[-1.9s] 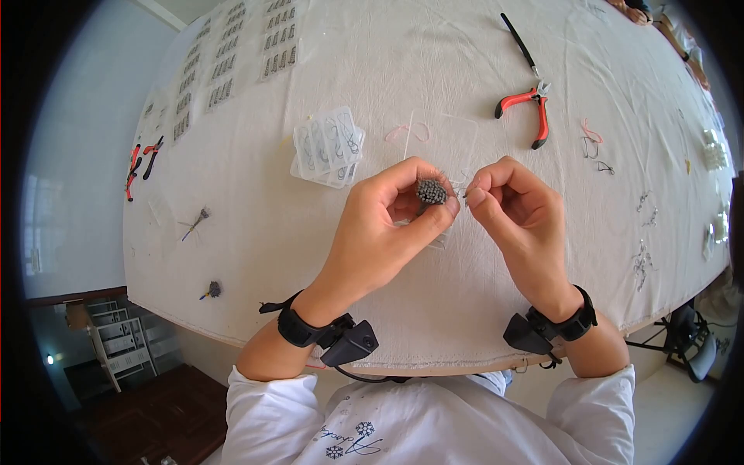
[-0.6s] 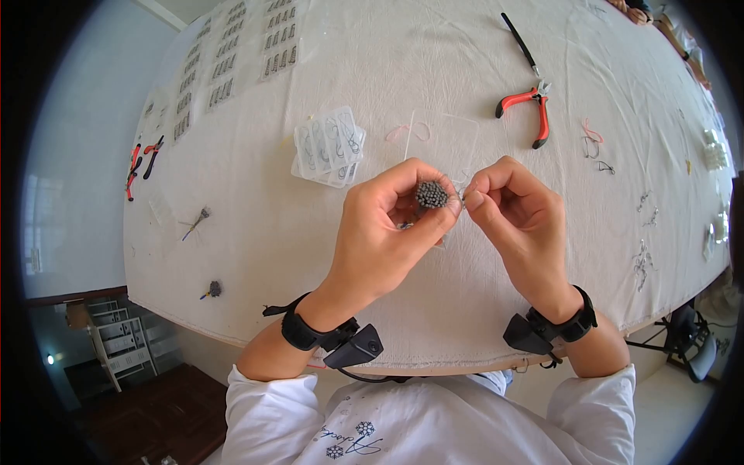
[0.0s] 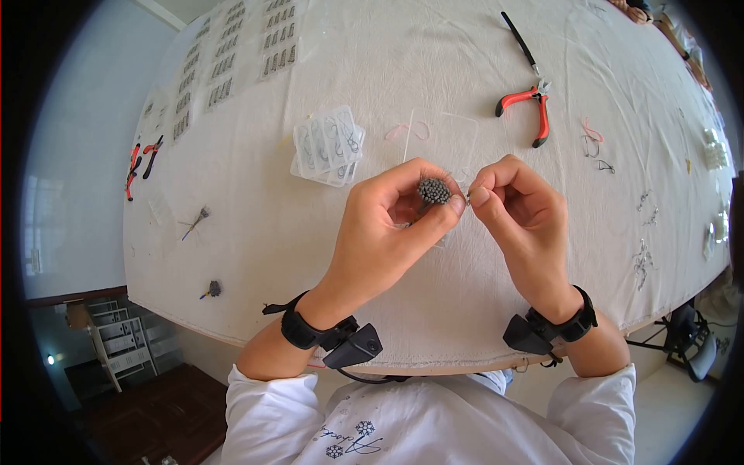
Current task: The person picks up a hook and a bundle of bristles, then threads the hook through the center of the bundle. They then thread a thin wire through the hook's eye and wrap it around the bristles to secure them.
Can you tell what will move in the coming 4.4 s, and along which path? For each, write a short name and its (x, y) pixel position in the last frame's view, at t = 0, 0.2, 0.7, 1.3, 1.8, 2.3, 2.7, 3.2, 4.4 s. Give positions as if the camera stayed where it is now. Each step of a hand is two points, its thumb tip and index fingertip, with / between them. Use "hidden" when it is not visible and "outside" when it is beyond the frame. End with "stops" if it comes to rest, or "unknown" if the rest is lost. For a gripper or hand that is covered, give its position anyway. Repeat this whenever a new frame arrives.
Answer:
bundle of gray beaded bristles: (434, 191) (425, 189) (434, 196) (439, 184) (440, 189) (446, 200) (446, 200) (438, 200) (423, 193)
left hand: (457, 201)/(450, 198) (454, 199)/(450, 201) (458, 205)/(454, 206) (459, 198)/(462, 211) (456, 200)/(459, 221) (461, 206)/(457, 221) (461, 206)/(459, 218) (456, 204)/(460, 218) (453, 199)/(465, 225)

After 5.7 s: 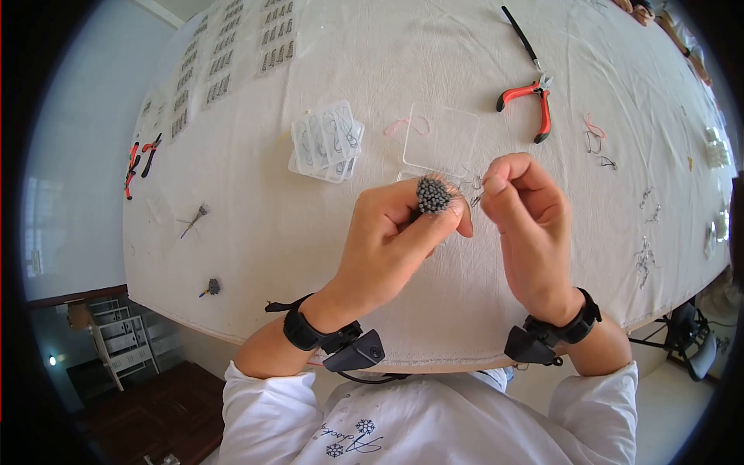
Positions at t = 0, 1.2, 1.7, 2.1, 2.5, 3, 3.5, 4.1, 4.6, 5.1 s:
bundle of gray beaded bristles: (432, 195) (429, 205) (430, 205) (425, 203) (417, 178) (415, 166) (158, 205) (123, 243) (122, 238) (125, 168)
small metal fishing hook: (478, 195) (472, 195) (469, 196) (463, 205) (468, 198) (459, 202) (445, 240) (428, 259) (434, 258) (456, 243)
left hand: (451, 202)/(452, 231) (457, 212)/(455, 219) (456, 211)/(452, 215) (446, 207)/(448, 227) (449, 194)/(443, 207) (446, 206)/(434, 205) (176, 205)/(180, 208) (134, 246)/(134, 245) (134, 239)/(133, 243) (140, 166)/(148, 170)
right hand: (491, 180)/(486, 181) (485, 189)/(471, 198) (485, 189)/(470, 196) (472, 196)/(465, 197) (467, 201)/(469, 198) (461, 205)/(472, 209) (451, 225)/(461, 228) (431, 241)/(440, 247) (438, 244)/(447, 250) (462, 225)/(470, 234)

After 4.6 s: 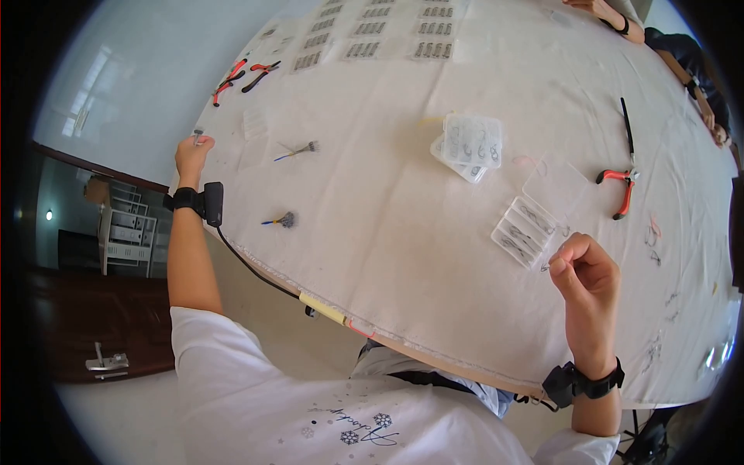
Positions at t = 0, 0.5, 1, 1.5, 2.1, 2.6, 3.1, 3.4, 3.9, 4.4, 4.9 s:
bundle of gray beaded bristles: (198, 134) (266, 64) (397, 73) (279, 195) (557, 185) (567, 214) (565, 218) (564, 211) (551, 221) (550, 219) (550, 206)
small metal fishing hook: (546, 266) (563, 262) (577, 252) (564, 265) (571, 254) (580, 236) (573, 238) (574, 235) (571, 239) (570, 239) (571, 246)
left hand: (210, 141)/(207, 144) (285, 71)/(285, 80) (416, 95)/(404, 108) (302, 203)/(303, 216) (563, 211)/(555, 211) (561, 229)/(564, 225) (561, 233)/(564, 226) (568, 229)/(565, 226) (570, 237)/(561, 237) (565, 233)/(561, 234) (565, 220)/(558, 221)
right hand: (554, 256)/(557, 263) (572, 250)/(573, 259) (586, 244)/(582, 252) (574, 255)/(572, 263) (582, 246)/(577, 249) (590, 229)/(586, 231) (582, 232)/(580, 234) (580, 233)/(580, 235) (576, 238)/(576, 239) stops

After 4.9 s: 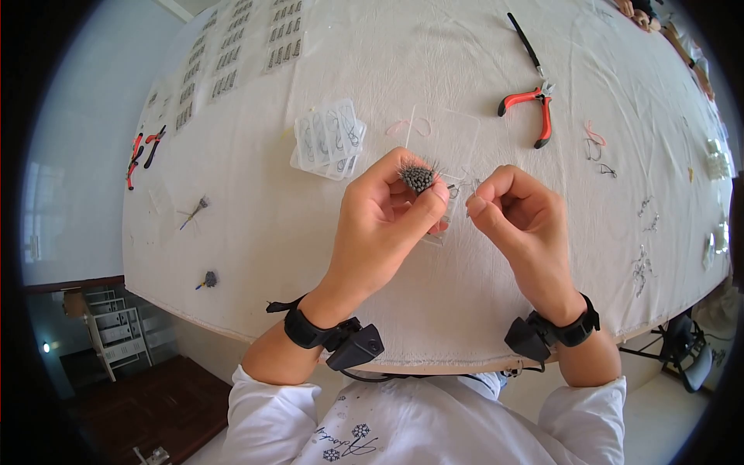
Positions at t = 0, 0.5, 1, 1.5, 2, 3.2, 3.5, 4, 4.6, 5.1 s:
bundle of gray beaded bristles: (417, 179) (420, 182) (425, 185) (431, 191) (445, 191) (440, 199) (442, 202) (443, 205) (434, 210) (432, 204)
left hand: (442, 187)/(437, 191) (444, 189)/(435, 198) (449, 194)/(438, 200) (452, 199)/(443, 202) (450, 205)/(441, 202) (461, 209)/(458, 194) (451, 211)/(451, 198) (452, 213)/(450, 197) (451, 217)/(450, 206) (449, 203)/(442, 199)
right hand: (472, 204)/(474, 205) (467, 214)/(474, 214) (468, 215)/(477, 217) (468, 212)/(480, 215) (468, 214)/(476, 217) (471, 215)/(473, 215) (471, 208)/(468, 209) (472, 210)/(470, 211) (468, 214)/(462, 221) (481, 194)/(463, 214)

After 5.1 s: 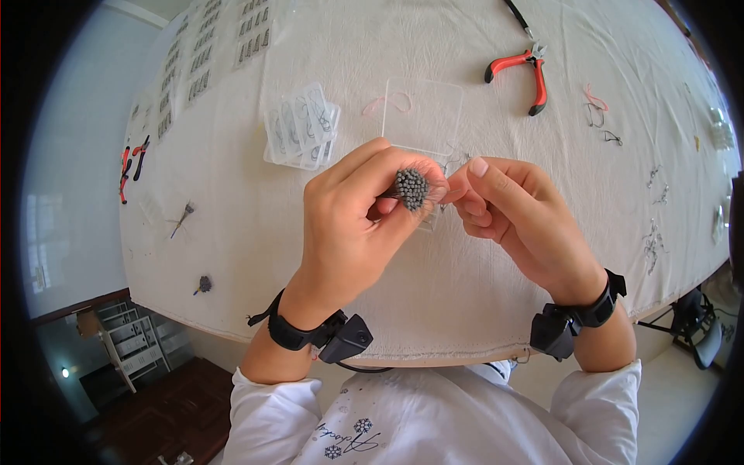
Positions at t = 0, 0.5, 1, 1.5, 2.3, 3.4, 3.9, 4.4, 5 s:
bundle of gray beaded bristles: (410, 188) (403, 178) (401, 180) (389, 172) (387, 175) (373, 155) (375, 150) (387, 158) (383, 159)
small metal fishing hook: (443, 205) (451, 210) (454, 210) (455, 195) (452, 189) (450, 176) (445, 181) stops
left hand: (431, 185)/(422, 182) (430, 182)/(422, 185) (425, 188)/(416, 189) (423, 182)/(414, 183) (414, 179)/(408, 178) (415, 162)/(410, 170) (423, 158)/(424, 170) (427, 169)/(424, 178) (427, 173)/(427, 179)
right hand: (466, 172)/(447, 197) (455, 196)/(443, 212) (459, 193)/(444, 209) (470, 177)/(459, 185) (467, 183)/(465, 172) (461, 185)/(460, 167) (463, 183)/(463, 166) stops

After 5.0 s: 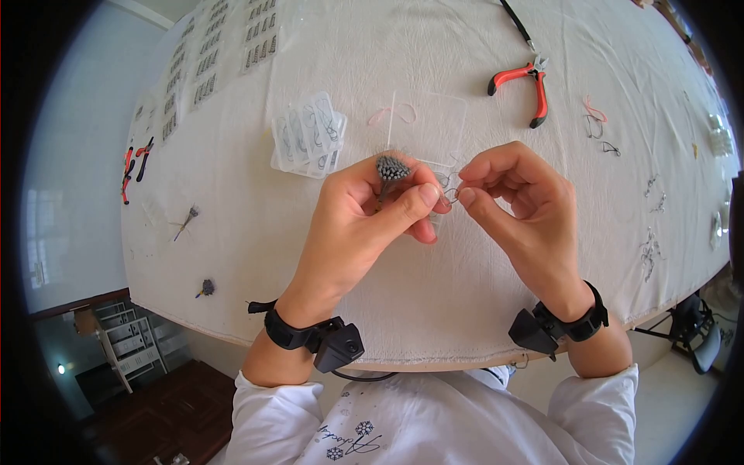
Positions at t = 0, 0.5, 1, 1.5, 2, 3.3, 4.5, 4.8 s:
bundle of gray beaded bristles: (391, 171) (393, 169) (411, 200) (384, 168) stops
left hand: (432, 185)/(432, 190) (434, 184)/(433, 190) (444, 206)/(441, 203) (430, 186)/(430, 193) (424, 180)/(430, 187) (431, 177)/(431, 185) stops
right hand: (466, 190)/(469, 176) (463, 200)/(462, 182) (470, 199)/(469, 188) (463, 199)/(462, 178) (464, 198)/(471, 187) (461, 206)/(451, 210) (460, 196)/(461, 200) (467, 193)/(467, 194)

